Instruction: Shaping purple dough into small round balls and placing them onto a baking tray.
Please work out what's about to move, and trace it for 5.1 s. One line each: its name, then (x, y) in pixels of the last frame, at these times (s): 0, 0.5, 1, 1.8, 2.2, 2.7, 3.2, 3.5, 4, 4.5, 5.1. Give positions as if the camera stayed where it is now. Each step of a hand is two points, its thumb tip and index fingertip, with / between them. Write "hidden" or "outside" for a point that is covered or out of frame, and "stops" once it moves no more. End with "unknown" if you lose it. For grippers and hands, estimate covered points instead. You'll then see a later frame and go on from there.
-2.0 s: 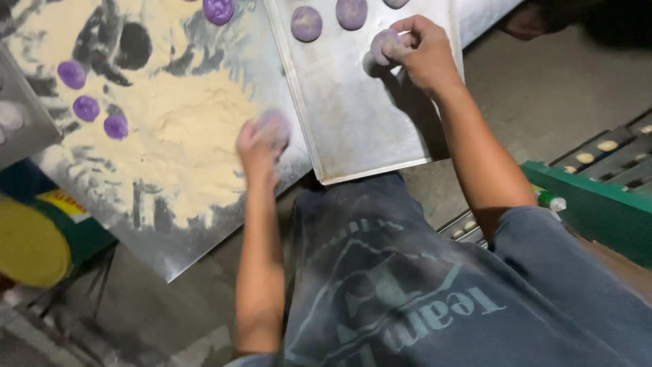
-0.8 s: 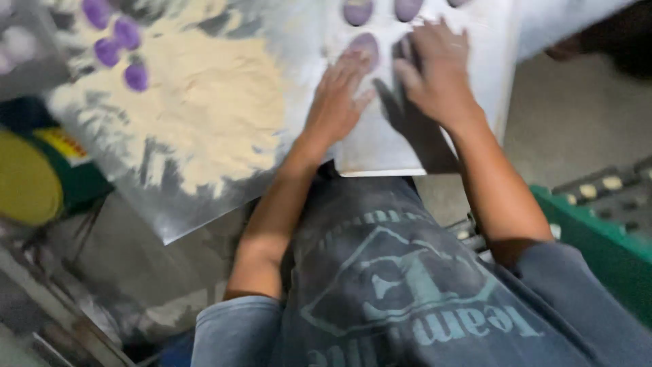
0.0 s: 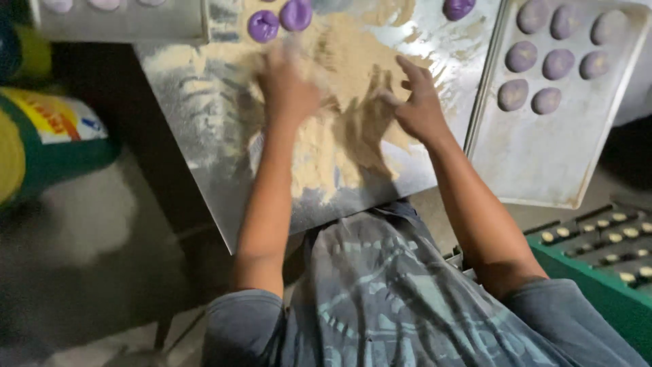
bunch of purple dough pieces: hidden outside outside outside (357, 53) (388, 65) (341, 62) (339, 43) (328, 61) (340, 67) (350, 70)
left hand: (311, 73)/(290, 33) (331, 45)/(308, 19) outside outside (332, 46)/(303, 31) (377, 90)/(346, 77) (315, 68)/(274, 44) (341, 34)/(319, 21) (299, 51)/(281, 27) (288, 13)/outside (327, 78)/(299, 41)
right hand: (378, 95)/(399, 60) (375, 44)/(386, 4) outside outside (369, 47)/(369, 17) (418, 83)/(404, 90) (420, 23)/(435, 5) (367, 9)/(365, 18) unknown

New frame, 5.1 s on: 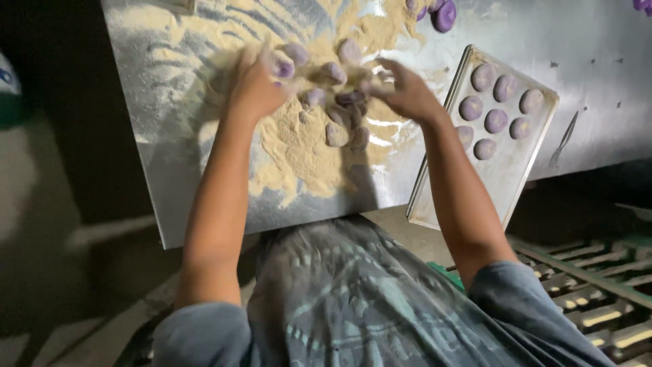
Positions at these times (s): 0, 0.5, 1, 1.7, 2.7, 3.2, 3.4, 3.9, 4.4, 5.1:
bunch of purple dough pieces: (324, 84) (347, 69) (330, 67) (342, 69) (355, 47) stops
purple dough ball: hidden hidden hidden hidden hidden hidden (430, 67) (447, 110) (512, 164) (520, 156)
purple dough ball: hidden hidden hidden hidden (358, 42) (358, 42) (357, 54) (424, 112) (486, 159) (463, 160)
left hand: (301, 86)/(280, 43) (349, 92)/(347, 52) (335, 39)/(311, 20) (353, 83)/(341, 49) (330, 84)/(322, 67) (321, 75)/(318, 51) (324, 56)/(320, 34) (389, 104)/(391, 92) (454, 152)/(448, 141) (451, 161)/(443, 151)
right hand: (365, 87)/(375, 64) (373, 69)/(378, 44) (356, 26)/(350, 19) (345, 94)/(357, 80) unknown

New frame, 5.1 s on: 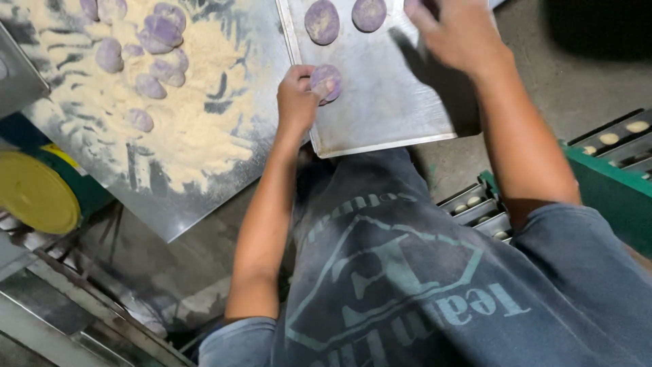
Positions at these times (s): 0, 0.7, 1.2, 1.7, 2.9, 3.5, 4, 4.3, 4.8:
purple dough ball: (416, 8) (384, 13) stops
purple dough ball: (325, 83) (296, 87) stops
purple dough ball: hidden hidden (182, 81) (174, 80) (176, 126) (165, 121) (364, 75) (359, 74) (351, 71)
purple dough ball: hidden hidden hidden hidden (172, 101) (188, 107) (412, 69) (399, 55) (420, 52)
left hand: (330, 84)/(318, 74) (279, 109)/(269, 88) (136, 113)/(117, 87) (103, 127)/(101, 111) (110, 168)/(100, 154) (113, 152)/(83, 128) (344, 90)/(339, 65) (359, 89)/(359, 54) (273, 121)/(261, 93)
right hand: (402, 27)/(418, 11) (347, 102)/(348, 89) (175, 41)/(188, 42) unknown

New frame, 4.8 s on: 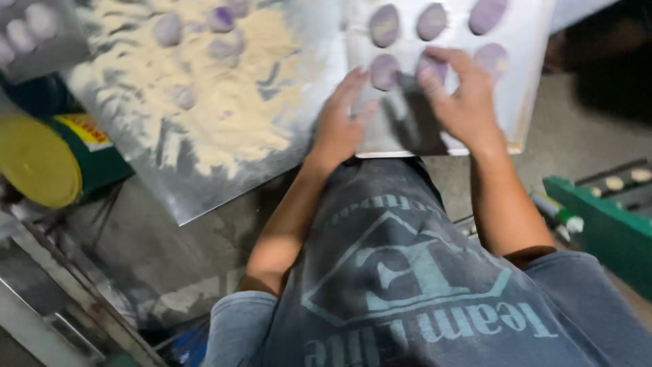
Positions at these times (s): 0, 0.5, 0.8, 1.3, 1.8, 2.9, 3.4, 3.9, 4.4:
purple dough ball: (431, 69) (459, 63) stops
purple dough ball: (183, 97) (181, 109) (166, 124) (184, 105) (438, 95) (426, 114) stops
purple dough ball: hidden hidden (240, 1) (301, 36) (463, 89) hidden hidden (390, 138) (390, 138)
purple dough ball: hidden hidden hidden hidden hidden outside (238, 3) (219, 31) (431, 134)
left hand: (375, 104)/(367, 74) (178, 108)/(173, 100) (170, 134)/(150, 102) (197, 110)/(161, 81) (439, 95)/(428, 78) (147, 82)/(151, 51) (157, 19)/(151, 14) (174, 70)/(156, 45) (359, 132)/(363, 110)
right hand: (423, 74)/(429, 52) outside (236, 18)/outside (280, 49)/outside (471, 85)/(484, 76) (231, 14)/outside outside (180, 45)/(203, 54) (434, 143)/(435, 134)

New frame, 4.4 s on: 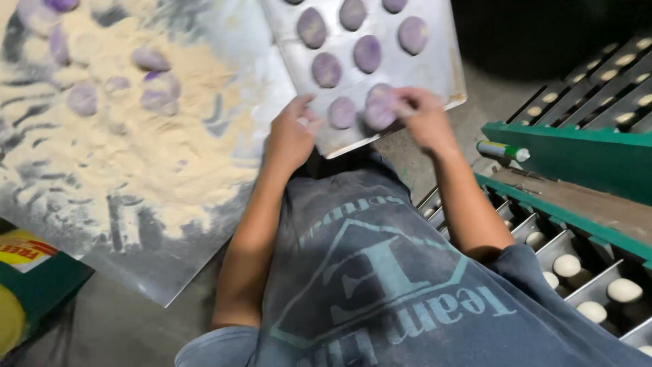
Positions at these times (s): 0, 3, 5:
purple dough ball: (380, 106) (368, 93) (368, 93)
right hand: (384, 111)/(382, 104) outside unknown

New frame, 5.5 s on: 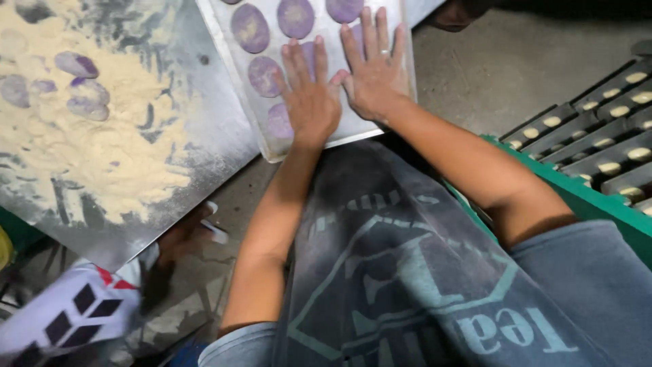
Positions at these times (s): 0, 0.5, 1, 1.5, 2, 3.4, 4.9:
metal dough scraper: hidden outside outside outside (333, 30) (326, 147) outside
left hand: (343, 74)/(320, 40) (373, 50)/(336, 13) outside (276, 8)/outside (331, 56)/(326, 36) (316, 155)/(311, 147) outside
right hand: (335, 76)/(346, 25) outside outside outside (350, 31)/(345, 24) (339, 137)/(337, 138) outside

